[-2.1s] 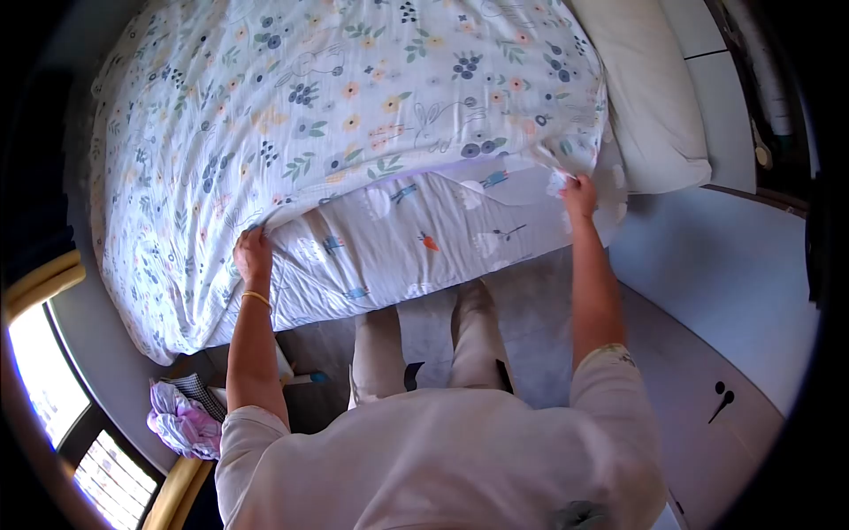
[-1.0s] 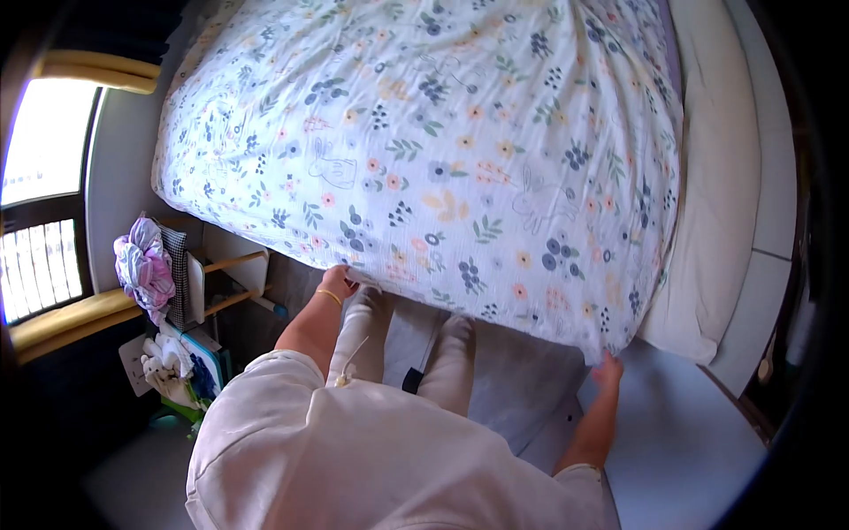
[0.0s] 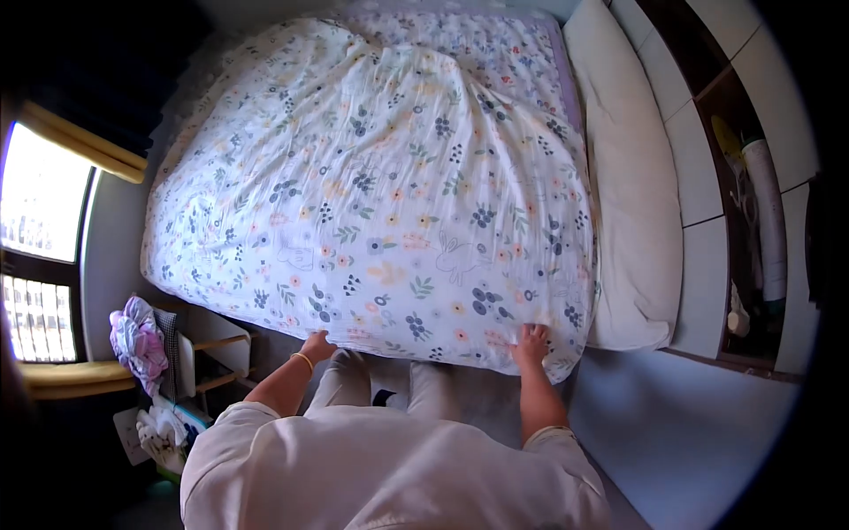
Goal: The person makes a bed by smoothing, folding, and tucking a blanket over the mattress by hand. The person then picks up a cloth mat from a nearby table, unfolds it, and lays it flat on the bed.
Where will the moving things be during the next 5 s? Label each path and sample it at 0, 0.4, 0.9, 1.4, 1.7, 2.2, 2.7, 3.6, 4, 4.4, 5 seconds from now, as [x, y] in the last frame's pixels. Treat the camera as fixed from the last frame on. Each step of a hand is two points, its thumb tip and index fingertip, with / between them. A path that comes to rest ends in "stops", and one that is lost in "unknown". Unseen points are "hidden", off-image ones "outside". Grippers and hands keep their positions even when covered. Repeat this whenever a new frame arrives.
white floral bunny-print blanket: [371, 185] [366, 173] [366, 173] [356, 112] [336, 110] [324, 108] [356, 120] [426, 97] [439, 82] [454, 59] [483, 23]
left hand: [335, 347]/[327, 332] [335, 262]/[322, 244] [346, 222]/[335, 219] [346, 153]/[315, 146] [318, 146]/[300, 152] [316, 150]/[306, 161] [314, 151]/[307, 163] [364, 135]/[352, 115] [431, 75]/[425, 60] [457, 34]/[448, 24] outside
right hand: [513, 345]/[524, 326] [511, 342]/[523, 322] [544, 218]/[552, 216] [490, 105]/[496, 99] [458, 197]/[457, 196] [404, 122]/[412, 132] outside [528, 143]/[547, 131] [528, 100]/[547, 91] [530, 69]/[543, 59] [534, 50]/[543, 45]

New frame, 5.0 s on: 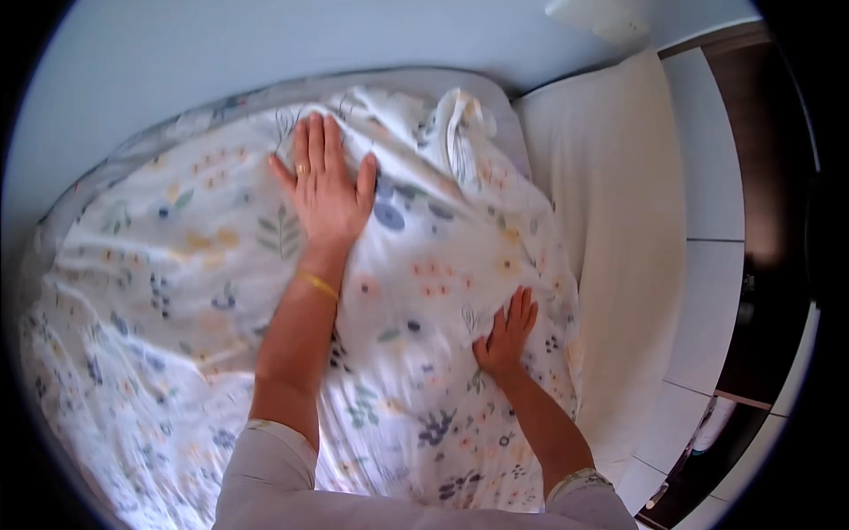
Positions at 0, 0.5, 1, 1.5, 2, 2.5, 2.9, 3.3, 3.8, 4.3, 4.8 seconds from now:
white floral bunny-print blanket: [345, 351] [273, 297] [277, 282] [288, 289] [245, 273] [243, 310] [259, 337] [279, 349] [277, 343] [291, 320] [280, 271]
left hand: [366, 158]/[328, 121] [321, 169]/[296, 129] [323, 176]/[304, 141] [408, 218]/[413, 186] [419, 249]/[431, 212] [413, 298]/[437, 264] [404, 295]/[426, 264] [403, 285]/[424, 254] [402, 287]/[423, 260] [399, 281]/[419, 255] [404, 364]/[435, 347]
right hand: [476, 337]/[496, 305] [503, 285]/[523, 257] [576, 32]/[572, 24] [518, 116]/[522, 110] [482, 113]/[477, 102] [411, 215]/[411, 188] [431, 213]/[432, 204] [556, 131]/[562, 127] [484, 193]/[473, 183] [513, 24]/[520, 28] [433, 128]/[430, 106]

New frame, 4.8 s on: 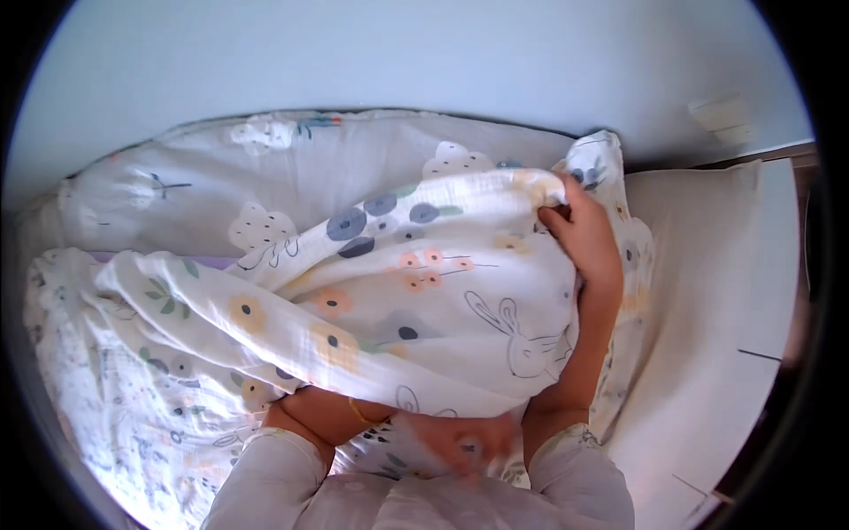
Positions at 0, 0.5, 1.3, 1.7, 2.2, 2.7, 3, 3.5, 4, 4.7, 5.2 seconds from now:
white floral bunny-print blanket: [338, 338] [486, 370] [438, 349] [461, 350] [557, 328] [651, 362] [545, 302] [542, 313] [522, 304] [512, 308] [442, 311]
left hand: [465, 476]/[498, 461] [262, 284]/[243, 259] [273, 200]/[249, 169] [233, 202]/[223, 166] [73, 228]/[65, 200] [147, 95]/[104, 65] [268, 91]/[232, 40] [564, 177]/[559, 124] [618, 164]/[611, 112] [591, 166]/[577, 123] [599, 172]/[598, 135]
right hand: [549, 210]/[550, 181] [655, 222]/[677, 207] [572, 201]/[602, 167] [655, 252]/[662, 242] [728, 314]/[726, 301] [713, 411]/[723, 391] [696, 201]/[700, 198] [691, 221]/[698, 211] [643, 166]/[688, 161] [659, 179]/[668, 161] [607, 144]/[599, 145]

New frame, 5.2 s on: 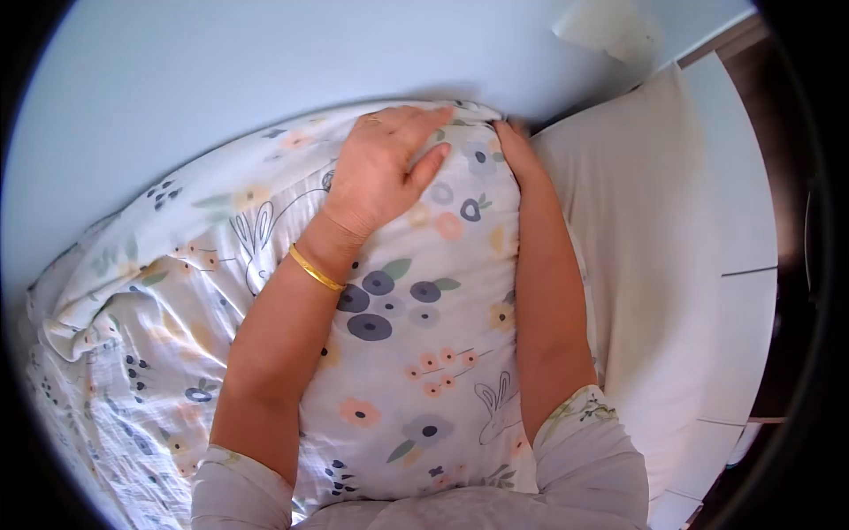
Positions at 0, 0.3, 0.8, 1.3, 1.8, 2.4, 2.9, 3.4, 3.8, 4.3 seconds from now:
white floral bunny-print blanket: [345, 344] [354, 355] [362, 360] [353, 355] [329, 364] [266, 406] [294, 460] [361, 477] [368, 502] outside
left hand: [448, 151]/[440, 110] [429, 139]/[407, 129] [432, 144]/[410, 126] [436, 140]/[415, 127] [431, 139]/[407, 135] [251, 481]/[206, 463] [251, 460]/[209, 445] [242, 451]/[210, 441] outside outside
right hand: [488, 117]/[484, 121] [511, 150]/[510, 146] [558, 303]/[544, 314] [524, 229]/[535, 222] [416, 310]/[446, 256] [389, 291]/[414, 232] [396, 286]/[422, 236] [534, 514]/[561, 500] [532, 514]/[560, 501] [569, 511]/[567, 490]

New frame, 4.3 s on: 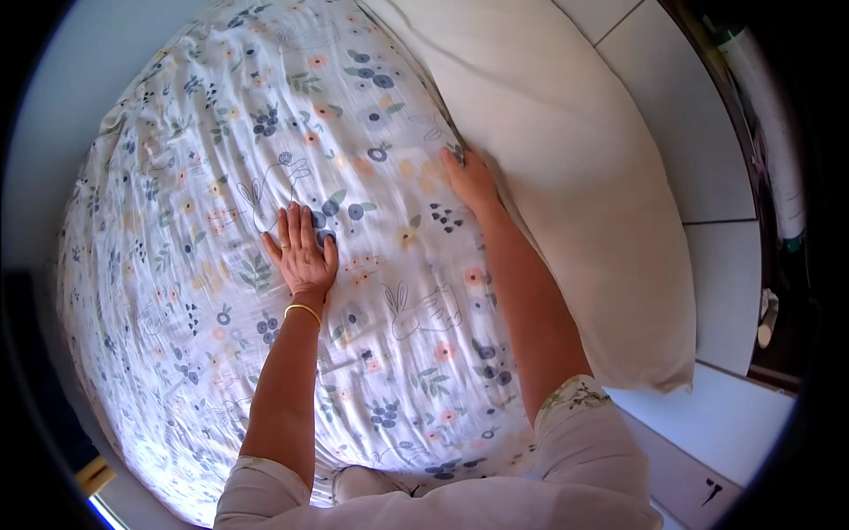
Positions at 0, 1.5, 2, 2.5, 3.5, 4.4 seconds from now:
white floral bunny-print blanket: [265, 265] [352, 303] [365, 326] [387, 349] [379, 329] [390, 369]
left hand: [326, 238]/[304, 209] [328, 208]/[312, 180] [326, 223]/[305, 207] [390, 295]/[378, 270] [439, 365]/[429, 345] [435, 367]/[429, 343]
right hand: [444, 152]/[458, 153] [559, 327]/[559, 321] [561, 338]/[560, 329] [584, 373]/[591, 361] [725, 389]/[731, 376] [564, 366]/[570, 353]

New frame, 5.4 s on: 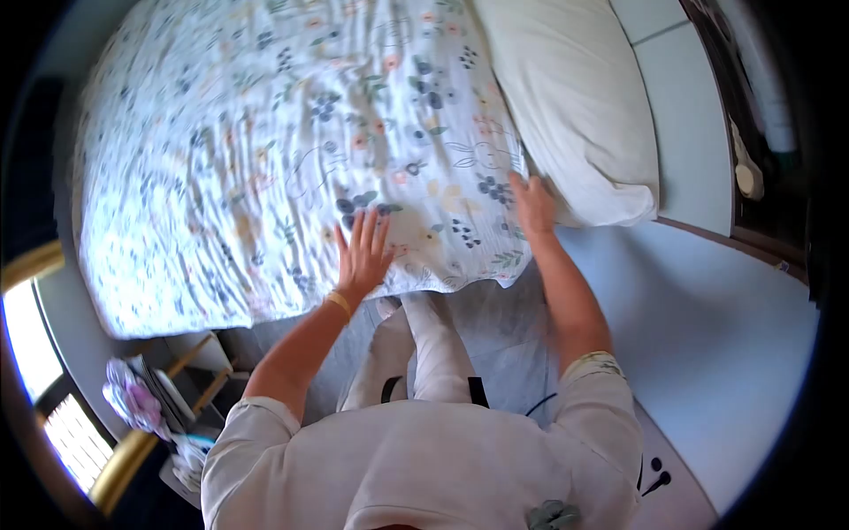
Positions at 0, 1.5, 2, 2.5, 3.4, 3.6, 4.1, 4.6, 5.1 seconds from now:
white floral bunny-print blanket: [292, 159] [200, 206] [177, 232] [158, 266] [109, 251] [112, 245] [122, 260] [120, 277] [116, 274]
left hand: [390, 252]/[385, 218] [318, 306]/[319, 304] [308, 324]/[310, 323] [349, 388]/[352, 388] [179, 394]/[183, 392] [150, 359]/[159, 356] [153, 329]/[156, 325] [132, 339]/[136, 335] [138, 348]/[139, 345]
right hand: [525, 189]/[522, 174] [523, 273]/[534, 276] [441, 273]/[443, 248] [334, 341]/[333, 323] [221, 331]/[209, 311] [215, 328]/[204, 309] [216, 310]/[217, 300] [242, 309]/[255, 300] [266, 343]/[276, 338]

